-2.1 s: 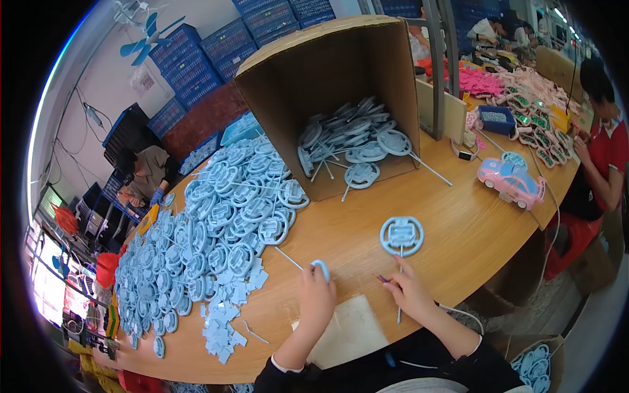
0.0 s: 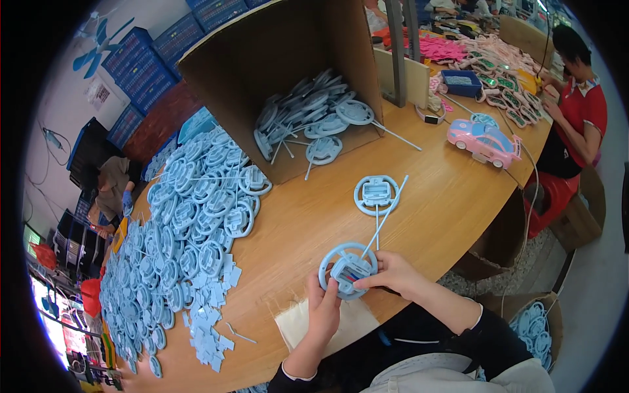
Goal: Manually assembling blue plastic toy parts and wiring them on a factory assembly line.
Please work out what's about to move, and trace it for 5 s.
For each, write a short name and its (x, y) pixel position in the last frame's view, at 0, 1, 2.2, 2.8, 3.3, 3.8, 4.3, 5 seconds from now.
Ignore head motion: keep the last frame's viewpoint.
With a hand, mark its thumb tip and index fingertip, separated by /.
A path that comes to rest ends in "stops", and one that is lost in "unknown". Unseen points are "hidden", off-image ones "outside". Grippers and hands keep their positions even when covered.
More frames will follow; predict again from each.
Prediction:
blue steering-wheel toy remote with antenna: (348, 270) (345, 272) (345, 270) (339, 271) (338, 271) (342, 269) (340, 271) (239, 255)
white test cable with red and blue leads: (358, 281) (360, 287) (359, 283) (352, 286) (352, 284) (357, 283) (355, 287) (370, 271)
left hand: (330, 277)/(329, 265) (332, 277)/(330, 264) (321, 269)/(336, 263) (317, 271)/(327, 261) (317, 270)/(324, 260) (322, 268)/(330, 258) (317, 271)/(326, 264) (214, 260)/(218, 249)
right hand: (359, 283)/(358, 265) (350, 288)/(347, 276) (348, 286)/(353, 279) (343, 286)/(344, 272) (342, 287)/(344, 275) (346, 284)/(349, 272) (342, 287)/(348, 273) (367, 276)/(369, 277)

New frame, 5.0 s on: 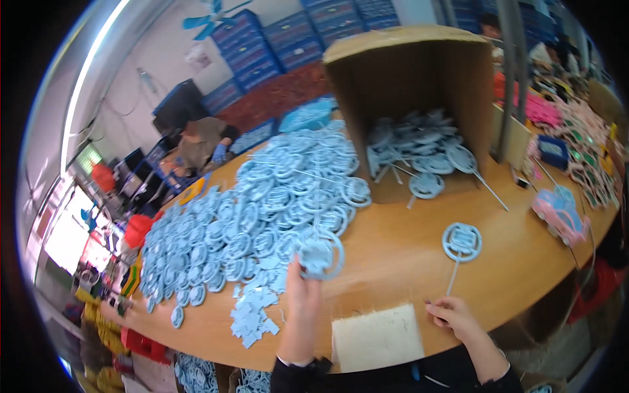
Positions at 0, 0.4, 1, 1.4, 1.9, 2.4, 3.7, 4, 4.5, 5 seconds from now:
blue steering-wheel toy remote with antenna: (461, 242) (461, 242) (455, 249) (408, 269) (410, 286) (412, 286) (353, 267) (248, 168) hidden hidden
blue steering-wheel toy remote with antenna: (432, 164) (432, 164) (432, 164) (432, 164) (432, 164) (432, 164) (432, 164) (432, 164) (432, 164) (413, 293)
blue steering-wheel toy remote with antenna: (427, 186) (427, 186) (427, 186) (427, 186) (427, 186) (427, 186) (427, 186) (427, 186) (416, 187) (382, 272)
white test cable with red and blue leads: (431, 306) (450, 297) (480, 298) (433, 298) (418, 303) (418, 304) (410, 308) (422, 303) (453, 298) (432, 299)
left hand: (295, 252)/(301, 244) (308, 194)/(304, 192) (452, 263)/(456, 229) (402, 266)/(393, 253) (409, 302)/(400, 276) (412, 301)/(402, 279) (328, 262)/(333, 255) (238, 168)/(242, 168) (415, 198)/(415, 209) (346, 282)/(342, 277)
right hand: (428, 309)/(429, 311) (450, 305)/(445, 302) (483, 301)/(475, 300) (441, 302)/(445, 289) (417, 308)/(442, 281) (419, 305)/(437, 284) (412, 314)/(414, 305) (425, 309)/(426, 305) (455, 303)/(456, 301) (433, 303)/(434, 300)

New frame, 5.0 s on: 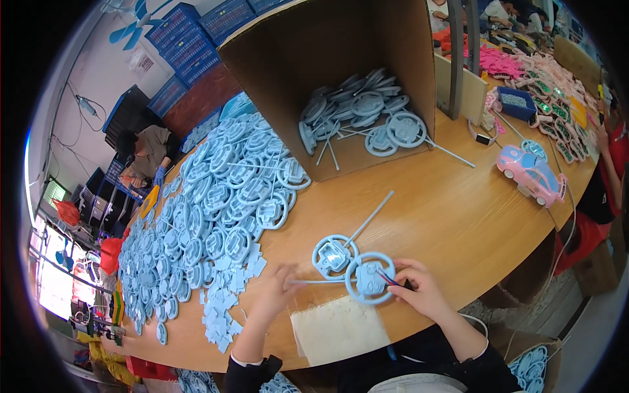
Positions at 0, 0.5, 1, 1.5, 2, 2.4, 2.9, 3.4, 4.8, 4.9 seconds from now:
blue steering-wheel toy remote with antenna: (371, 278) (349, 308) (347, 311) (352, 313) (354, 310) (353, 290) (358, 286) (358, 286) hidden hidden
white test cable with red and blue leads: (392, 283) (366, 324) (366, 320) (364, 325) (365, 322) (369, 307) (376, 307) (376, 305) (375, 292) (375, 292)
left hand: (297, 275)/(292, 269) (345, 314)/(345, 308) (324, 302)/(334, 298) (335, 303)/(344, 301) (340, 297)/(347, 295) (336, 281)/(343, 280) (349, 284)/(349, 273) (348, 283)/(350, 278) (355, 268)/(337, 241) (367, 261)/(351, 230)
right hand: (393, 288)/(395, 283) (372, 328)/(369, 318) (375, 324)/(381, 300) (369, 330)/(384, 282) (361, 327)/(364, 306) (359, 311)/(363, 300) (365, 305)/(366, 299) (365, 305)/(367, 299) (428, 133)/(455, 112) (423, 108)/(452, 84)

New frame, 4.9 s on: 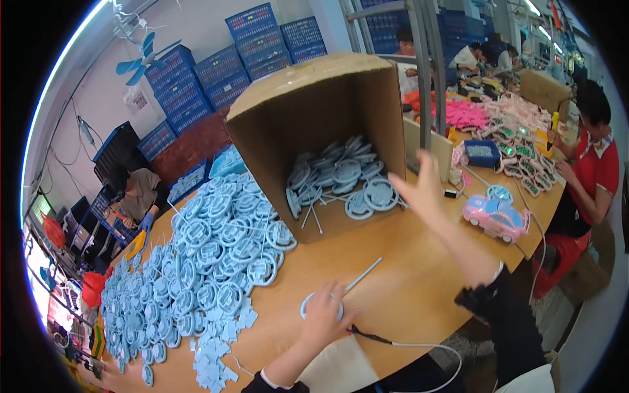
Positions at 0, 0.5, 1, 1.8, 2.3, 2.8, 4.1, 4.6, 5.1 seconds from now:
large open cardboard box: (320, 144) (318, 142) (321, 142) (331, 138) (339, 127) (356, 161) (347, 158) (345, 149) (338, 154)
blue steering-wheel toy remote with antenna: (380, 195) (380, 195) (380, 195) (399, 224) (399, 224) hidden hidden hidden hidden
left hand: (350, 310)/(334, 284) (358, 233)/(341, 214) (287, 206)/(277, 205) (397, 275)/(396, 238) (395, 243)/(377, 218) (385, 222)/(363, 198) (396, 262)/(380, 236) (435, 206)/(423, 181) (417, 217)/(405, 196)
right hand: (392, 179)/(417, 155) (336, 83)/(338, 77) (422, 223)/(432, 207) (372, 66)/(370, 41) (433, 142)/(438, 145) (488, 260)/(486, 265) (444, 250)/(433, 244) (443, 303)/(433, 304) (427, 278)/(419, 278)

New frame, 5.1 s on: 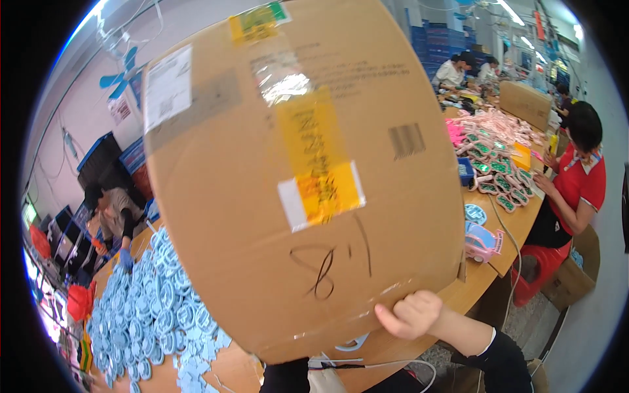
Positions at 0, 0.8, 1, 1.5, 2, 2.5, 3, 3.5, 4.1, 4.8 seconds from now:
large open cardboard box: (307, 182) (301, 156) (301, 157) (305, 153) (300, 150) (295, 153) (300, 157) (291, 164) (290, 151) (269, 116)
bunch of blue steering-wheel toy remotes: hidden (341, 292) (339, 284) (350, 281) (352, 280) (348, 276) (351, 280) (344, 277) stops
left hand: (387, 242)/(376, 220) (369, 245)/(358, 222) (336, 267)/(322, 244) (333, 261)/(312, 248) (383, 237)/(378, 210) (340, 235)/(328, 221) (353, 239)/(345, 231) (262, 226)/(260, 226) (268, 217)/(268, 219) (245, 172)/(228, 159)
right hand: (391, 309)/(381, 310) (366, 230)/(347, 217) (369, 208)/(343, 192) (348, 182)/(330, 170) (349, 185)/(324, 169) (332, 162)/(312, 151) (335, 137)/(315, 128) (351, 134)/(363, 118) (360, 187)/(365, 187) (326, 157)/(341, 140)

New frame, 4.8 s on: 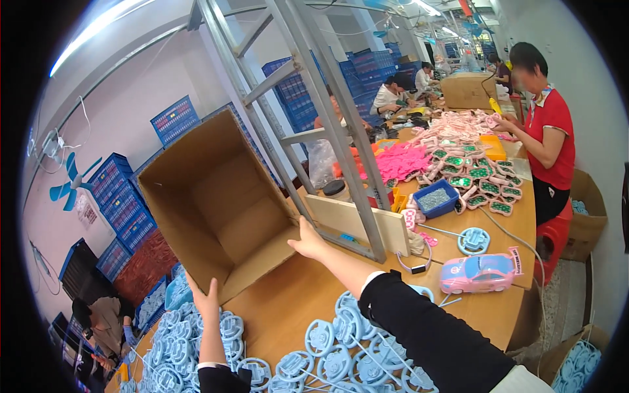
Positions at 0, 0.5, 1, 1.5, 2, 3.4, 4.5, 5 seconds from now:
large open cardboard box: (221, 206) (226, 190) (226, 195) (241, 205) (248, 221) stops
left hand: (209, 282)/(186, 272) (184, 258)/(175, 243) (204, 263)/(182, 249) (263, 330)/(247, 313) unknown
right hand: (290, 242)/(300, 215) (295, 190)/(293, 183) (276, 199)/(276, 188) (247, 171)/(246, 141) (338, 309)/(325, 272) outside outside outside

